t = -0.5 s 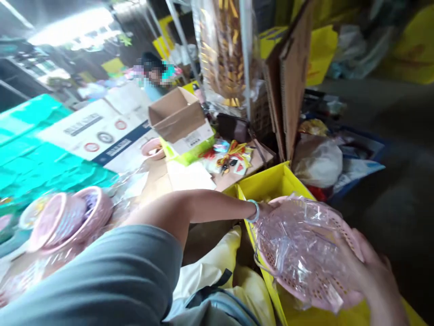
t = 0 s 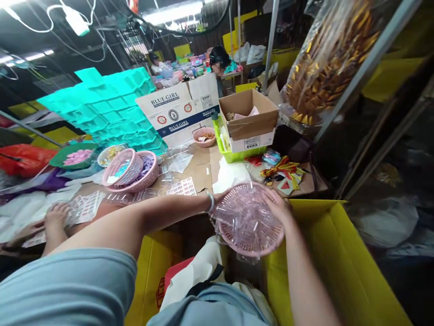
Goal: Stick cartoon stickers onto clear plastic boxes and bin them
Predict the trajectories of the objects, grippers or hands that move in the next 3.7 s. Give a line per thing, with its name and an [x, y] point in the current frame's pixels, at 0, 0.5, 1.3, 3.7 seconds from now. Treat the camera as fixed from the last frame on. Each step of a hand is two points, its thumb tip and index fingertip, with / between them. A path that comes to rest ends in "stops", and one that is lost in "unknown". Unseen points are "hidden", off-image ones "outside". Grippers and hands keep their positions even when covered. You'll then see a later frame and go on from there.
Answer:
pink perforated plastic basket: [249, 220] [204, 177] [202, 171] hidden
heap of clear plastic boxes: [248, 218] [202, 178] [202, 174] [184, 157]
right hand: [264, 194]/[270, 190] [213, 159]/[222, 161] [206, 160]/[214, 149] unknown

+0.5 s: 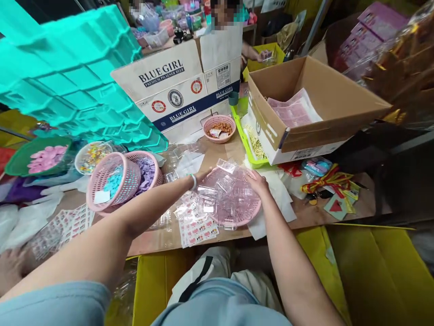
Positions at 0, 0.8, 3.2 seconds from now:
heap of clear plastic boxes: [224, 193] [225, 190] [198, 165]
right hand: [244, 173]/[251, 171] [234, 176]/[244, 158] unknown

